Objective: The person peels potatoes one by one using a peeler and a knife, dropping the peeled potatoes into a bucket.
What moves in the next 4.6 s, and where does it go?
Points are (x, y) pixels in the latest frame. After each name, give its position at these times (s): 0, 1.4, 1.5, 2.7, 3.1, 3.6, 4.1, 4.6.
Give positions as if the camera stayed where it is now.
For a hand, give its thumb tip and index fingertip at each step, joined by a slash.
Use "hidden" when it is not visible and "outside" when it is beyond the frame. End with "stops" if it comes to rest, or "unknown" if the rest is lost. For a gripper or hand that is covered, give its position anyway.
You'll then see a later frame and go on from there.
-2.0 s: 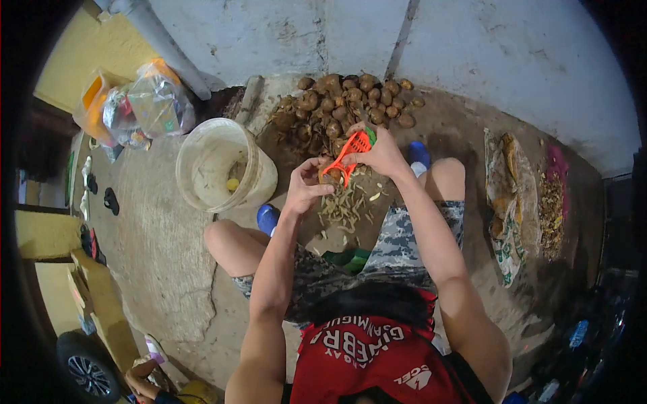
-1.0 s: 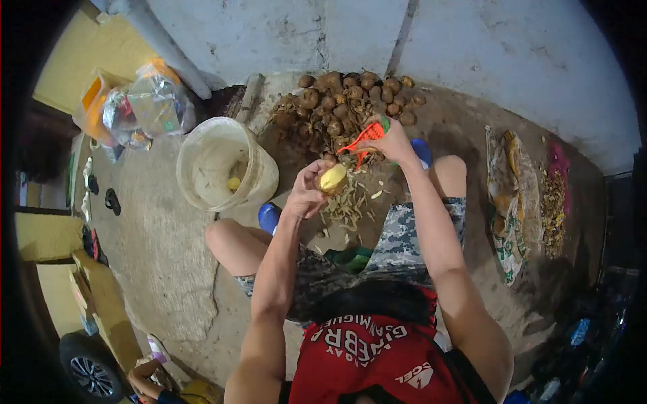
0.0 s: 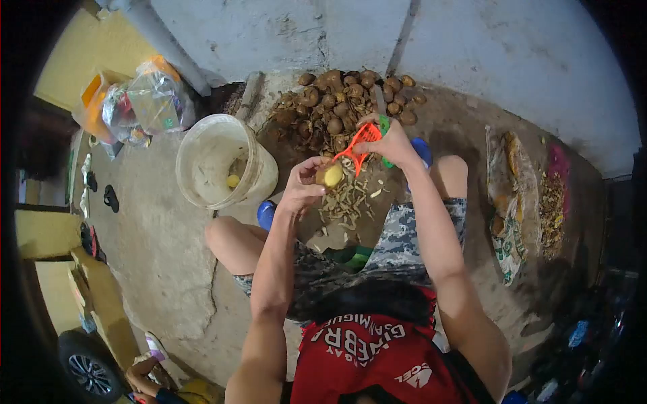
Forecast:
orange peeler: (360, 145) (448, 130) (450, 133) (426, 129) (372, 140) (355, 152) (369, 143) (365, 143)
green-handled knife: (384, 121) (475, 123) (478, 128) (448, 120) (392, 125) (373, 131) (388, 127) (386, 126)
partly peeled potato: (330, 175) (399, 182) (399, 182) (369, 146) (349, 158) (332, 180) (328, 181) (326, 178)
left hand: (324, 192)/(331, 159) (357, 205)/(352, 208) (371, 209)/(364, 214) (367, 145)/(368, 140) (344, 164)/(348, 143) (333, 198)/(331, 167) (323, 199)/(328, 168) (320, 197)/(330, 166)
right hand: (354, 149)/(362, 127) (445, 126)/(456, 112) (448, 130)/(459, 117) (426, 125)/(436, 112) (366, 143)/(381, 119) (348, 158)/(357, 135) (360, 150)/(368, 132) (360, 148)/(371, 131)

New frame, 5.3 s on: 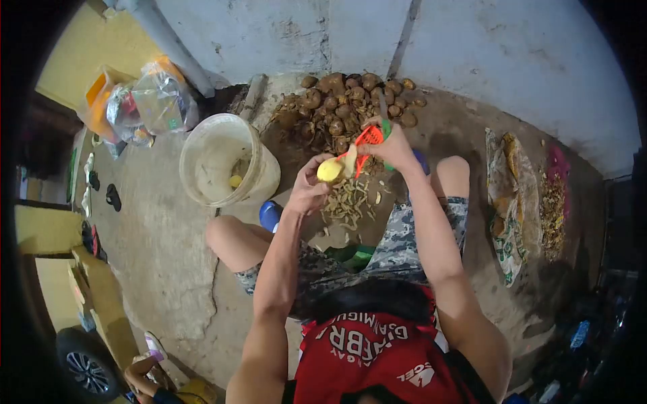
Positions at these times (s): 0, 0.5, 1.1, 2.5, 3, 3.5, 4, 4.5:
orange peeler: (366, 143) (364, 144) (371, 140) (340, 179) (350, 173) (351, 173) (363, 166) (375, 145)
green-handled knife: (385, 125) (383, 124) (393, 124) (340, 161) (349, 152) (349, 155) (367, 144) (396, 122)
partly peeled potato: (330, 171) (335, 171) (323, 163) (315, 158) (320, 163) (320, 163) (316, 157) (347, 176)
left hand: (328, 189)/(335, 160) (328, 175)/(328, 153) (327, 171)/(320, 150) (321, 169)/(309, 145) (327, 176)/(315, 149) (324, 171)/(314, 147) (320, 174)/(310, 143) (311, 183)/(311, 186)
right hand: (355, 150)/(365, 130) (354, 150)/(364, 131) (364, 140)/(377, 124) (340, 178)/(344, 155) (354, 161)/(351, 145) (361, 164)/(351, 149) (360, 169)/(366, 146) (371, 148)/(381, 131)

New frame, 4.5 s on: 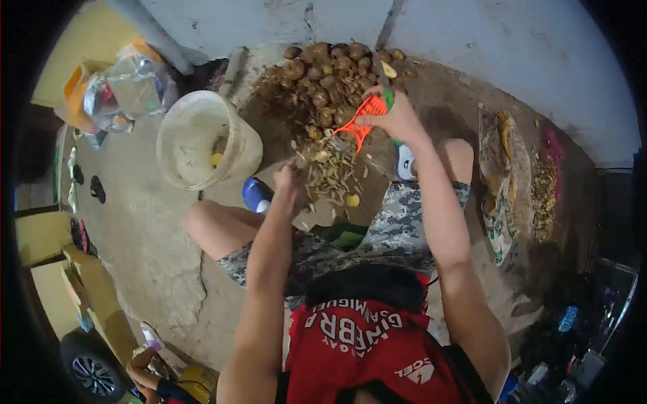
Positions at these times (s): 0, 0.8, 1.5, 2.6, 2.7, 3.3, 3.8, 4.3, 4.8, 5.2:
orange peeler: (364, 119) (417, 112) (410, 109) (341, 128) (353, 121) (352, 129) (363, 118) (352, 124) stops
green-handled knife: (388, 95) (429, 95) (420, 92) (366, 108) (381, 104) (372, 105) (387, 96) (375, 98) (370, 106) (372, 104)
partly peeled potato: (333, 151) (359, 164) (355, 144) (310, 150) (310, 150) (327, 164) (325, 161) (321, 155) (322, 151) (324, 150)
left hand: (295, 160)/(294, 162) (355, 169)/(360, 176) (361, 146)/(351, 139) (312, 164)/(307, 134) (310, 167)/(307, 133) (331, 187)/(324, 141) (323, 183)/(325, 140) (319, 173)/(322, 135) (324, 170)/(320, 134) (323, 169)/(325, 135)
right hand: (360, 123)/(370, 104) (414, 111)/(423, 96) (408, 108)/(415, 91) (333, 135)/(346, 109) (343, 126)/(356, 106) (347, 137)/(354, 112) (356, 122)/(366, 104) (346, 130)/(356, 105) (337, 136)/(351, 110) (342, 133)/(352, 108)

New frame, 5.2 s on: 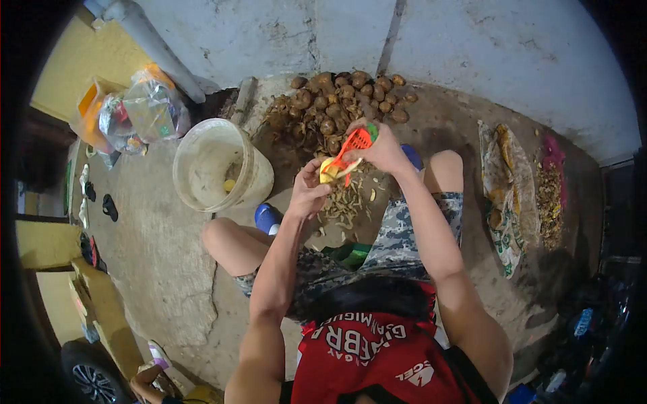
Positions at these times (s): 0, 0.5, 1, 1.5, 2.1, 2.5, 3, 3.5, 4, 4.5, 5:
orange peeler: (352, 148) (355, 145) (351, 150) (354, 146) (363, 141) (351, 150) (353, 148) (357, 145) (363, 143) stops
partly peeled potato: (330, 171) (329, 172) (327, 171) (330, 178) (331, 180) (334, 175) (336, 177) (337, 184) (335, 185) (330, 180) (326, 178)
left hand: (329, 187)/(330, 158) (328, 185)/(329, 160) (329, 184)/(326, 157) (330, 190)/(329, 160) (324, 195)/(332, 165) (334, 188)/(335, 159) (335, 190)/(332, 162) (337, 204)/(335, 171) (334, 202)/(335, 169) (325, 194)/(329, 163) (311, 194)/(328, 167)

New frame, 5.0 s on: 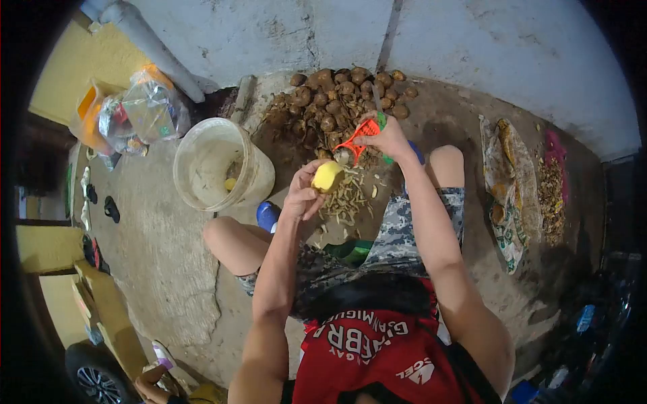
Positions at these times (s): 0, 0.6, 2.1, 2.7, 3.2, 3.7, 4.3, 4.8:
orange peeler: (361, 137) (351, 144) (359, 138) (348, 144) (354, 141) (357, 136) (356, 133) (342, 143)
green-handled knife: (381, 118) (372, 121) (380, 117) (369, 122) (375, 117) (381, 116) (383, 111) (367, 123)
partly peeled potato: (327, 176) (325, 167) (326, 173) (324, 164) (324, 169) (317, 171) (319, 160) (305, 167)
left hand: (311, 192)/(328, 164) (324, 180)/(325, 154) (312, 186)/(327, 160) (321, 175)/(324, 152) (315, 179)/(326, 155) (301, 181)/(320, 155) (309, 173)/(317, 151) (294, 158)/(309, 163)
right hand: (352, 142)/(362, 122) (342, 151)/(349, 128) (354, 139)/(359, 124) (342, 153)/(347, 131) (347, 146)/(355, 127) (351, 139)/(357, 124) (346, 137)/(356, 119) (336, 148)/(345, 131)

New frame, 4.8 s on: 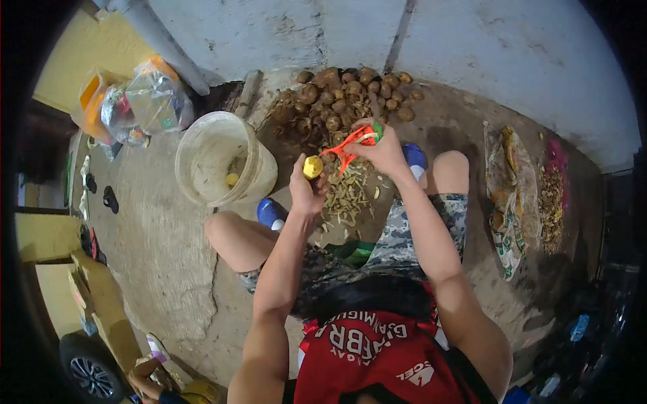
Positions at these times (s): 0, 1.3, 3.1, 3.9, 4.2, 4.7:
orange peeler: (352, 144) (335, 182) (355, 144) (373, 137) (389, 127) (396, 119)
green-handled knife: (377, 125) (328, 169) (378, 126) (390, 117) (402, 107) (407, 102)
partly peeled potato: (312, 167) (303, 167) (320, 175) (243, 155) (235, 158) hidden
left hand: (301, 157)/(317, 162) (290, 157)/(305, 163) (318, 164)/(323, 166) (241, 158)/(255, 148) (296, 160)/(302, 157) (330, 170)/(326, 163)
right hand: (345, 149)/(355, 132) (335, 182)/(332, 159) (353, 145)/(361, 128) (373, 140)/(383, 114) (389, 128)/(398, 103) (396, 117)/(404, 100)

